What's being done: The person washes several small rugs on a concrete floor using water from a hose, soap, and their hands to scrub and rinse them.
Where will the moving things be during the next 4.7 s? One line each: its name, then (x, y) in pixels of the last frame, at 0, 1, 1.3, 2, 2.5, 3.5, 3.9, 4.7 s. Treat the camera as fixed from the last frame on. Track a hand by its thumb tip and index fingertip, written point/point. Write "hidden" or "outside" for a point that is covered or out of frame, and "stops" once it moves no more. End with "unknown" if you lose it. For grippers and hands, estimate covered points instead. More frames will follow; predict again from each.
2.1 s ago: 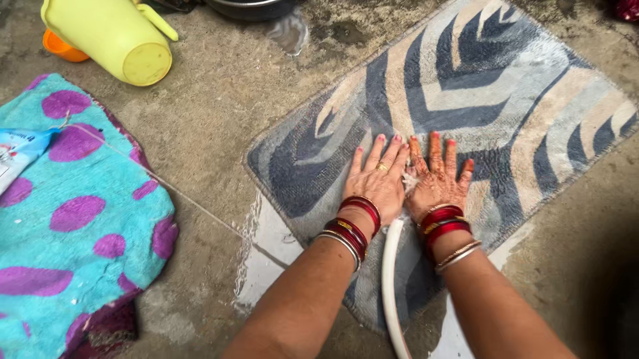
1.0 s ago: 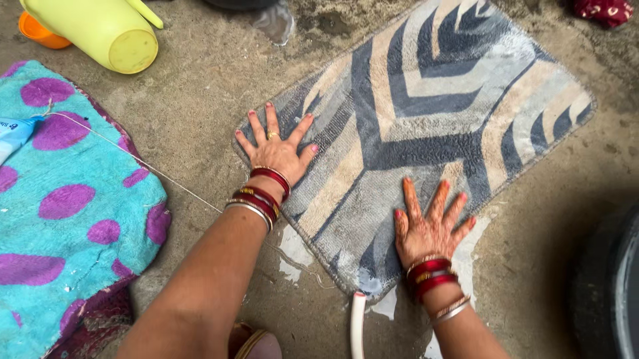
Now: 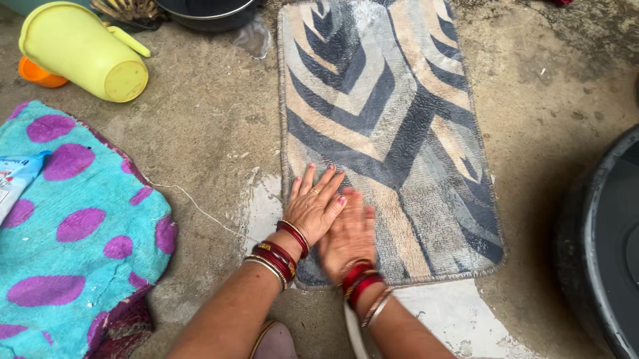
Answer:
white water hose: (354, 331) (354, 331) (354, 331) (354, 331) (354, 331) (354, 331) (354, 331) (382, 301)
left hand: (340, 199)/(338, 173) (339, 210)/(344, 179) (339, 207)/(340, 176) (333, 216)/(336, 177) (344, 146)/(335, 106) (471, 195)/(487, 170) (355, 164)/(333, 130) (360, 245)/(351, 249)
right hand: (324, 236)/(335, 199) (361, 226)/(378, 191) (406, 223)/(422, 193) (394, 226)/(422, 193) (409, 228)/(443, 201) (410, 232)/(458, 206) (404, 228)/(449, 201) (408, 230)/(449, 204)

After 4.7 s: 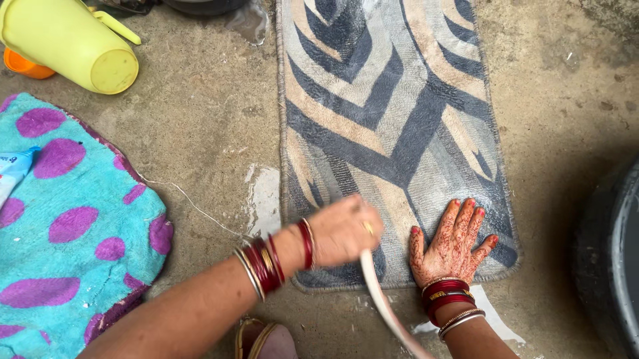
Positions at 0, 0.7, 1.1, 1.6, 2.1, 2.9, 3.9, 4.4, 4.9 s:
white water hose: (384, 307) (388, 269) (380, 291) stops
left hand: (364, 246)/(355, 249) (390, 233)/(403, 200) (322, 224)/(322, 180) (376, 235)/(379, 199) (466, 211)/(479, 176) (405, 102)/(402, 70) (360, 218)/(346, 179) stops
right hand: (415, 230)/(459, 203) (419, 231)/(462, 204) (417, 229)/(463, 202) (421, 232)/(466, 206) (429, 237)/(468, 208) (419, 240)/(473, 212) (415, 236)/(458, 206) (377, 228)/(375, 191) (346, 229)/(348, 193)

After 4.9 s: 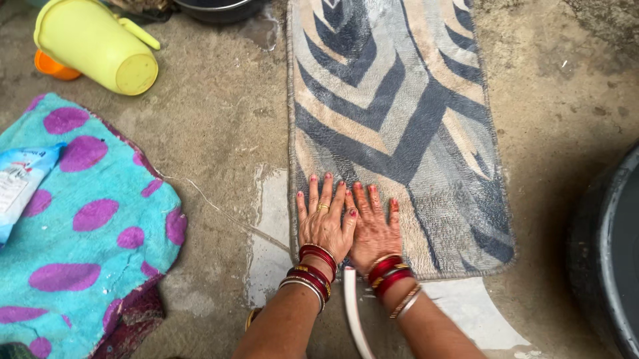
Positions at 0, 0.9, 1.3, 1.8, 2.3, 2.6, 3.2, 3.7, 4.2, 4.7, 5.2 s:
grey and beige patterned rug: (394, 122) (394, 122) (396, 134) (399, 171) (393, 160) stops
white water hose: (351, 312) (360, 283) (400, 328) (389, 332) (386, 298) stops
left hand: (354, 206)/(340, 176) (338, 194)/(325, 167) (313, 192)/(300, 184) (344, 263)/(336, 266) (396, 288)/(406, 252) (333, 158)/(314, 123) (342, 118)/(336, 83) (330, 120)/(314, 84) (452, 233)/(472, 202) (297, 92)/(275, 64) (287, 116)/(261, 90)
right hand: (344, 221)/(346, 186) (348, 289)/(365, 262) (394, 269)/(406, 251) (391, 287)/(401, 253) (399, 279)/(424, 241) (401, 279)/(429, 243) (397, 275)/(426, 241) (393, 275)/(426, 244) (402, 274)/(438, 248) (398, 270)/(433, 243) (397, 277)/(434, 246)

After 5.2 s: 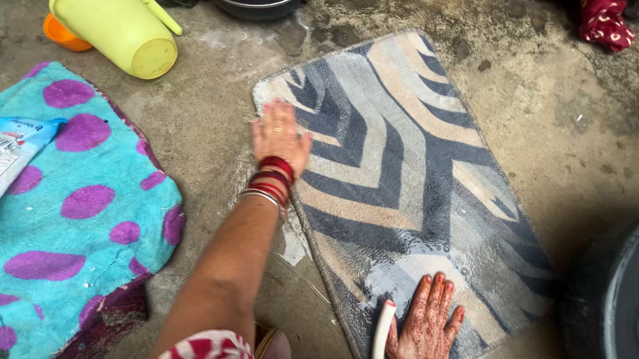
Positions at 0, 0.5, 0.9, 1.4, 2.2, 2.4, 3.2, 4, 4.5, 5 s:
white water hose: (382, 329) (382, 329) (382, 329) (382, 329) (382, 329) (382, 329) (382, 329) (408, 322) (393, 218) (372, 185)
left hand: (309, 129)/(288, 99) (358, 201)/(348, 159) (396, 294)/(405, 251) (377, 235)/(389, 208) (377, 229)/(383, 194) (377, 231)/(377, 194) (373, 225)/(376, 188) (437, 229)/(439, 220) (367, 184)/(362, 148) (303, 102)/(272, 73)
right hand: (392, 307)/(432, 282) (388, 301)/(423, 271) (397, 299)/(424, 268) (386, 309)/(415, 274) (460, 174)/(504, 163) (338, 133)/(357, 98) (431, 177)/(438, 147) (409, 319)/(431, 280) (397, 257)/(398, 209) (383, 216)/(378, 177)

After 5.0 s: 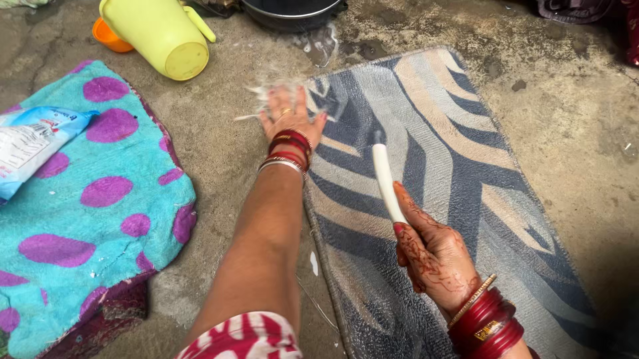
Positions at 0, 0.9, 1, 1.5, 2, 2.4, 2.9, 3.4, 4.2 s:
white water hose: (387, 191) (400, 322) outside outside outside (518, 353) (538, 343) (537, 341) (428, 285)
left hand: (327, 106)/(299, 78) (366, 176)/(350, 134) (385, 232)/(366, 190) (409, 348)/(398, 286) (455, 357)/(464, 306) (486, 322)/(497, 272) (544, 340)/(569, 299) (535, 239)/(550, 200) (444, 312)/(415, 298)
right hand: (397, 225)/(395, 184) outside/(407, 330) outside/(406, 343) outside outside outside outside outside (426, 330)/(431, 303)

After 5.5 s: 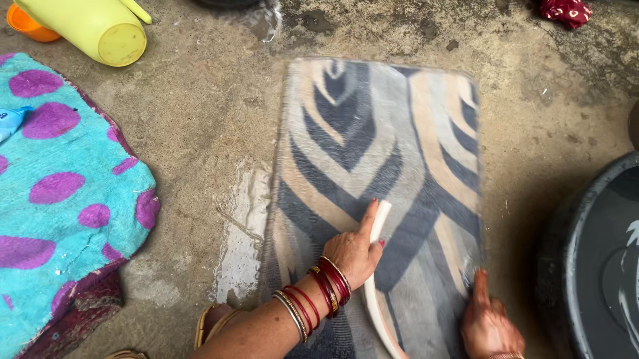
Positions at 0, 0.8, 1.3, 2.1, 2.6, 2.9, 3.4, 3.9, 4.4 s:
grey and beige patterned rug: (376, 214) (413, 200) stops
white water hose: (369, 279) (382, 266) (375, 262) (375, 264) (375, 256) (375, 258) (378, 263) (376, 259) (380, 263)
left hand: (375, 246)/(366, 200) (388, 226)/(388, 179) (374, 229)/(375, 185) (376, 224)/(377, 180) (380, 223)/(389, 190) (377, 224)/(384, 191) (385, 238)/(392, 191) (379, 238)/(386, 191) (382, 232)/(384, 189)
right hand: (463, 308)/(482, 272) (403, 214)/(409, 181) (459, 156)/(469, 133) (416, 124)/(431, 99) (411, 116)/(410, 100) (386, 137)/(382, 112) (414, 261)/(470, 240) (395, 237)/(447, 203) (392, 223)/(402, 187)

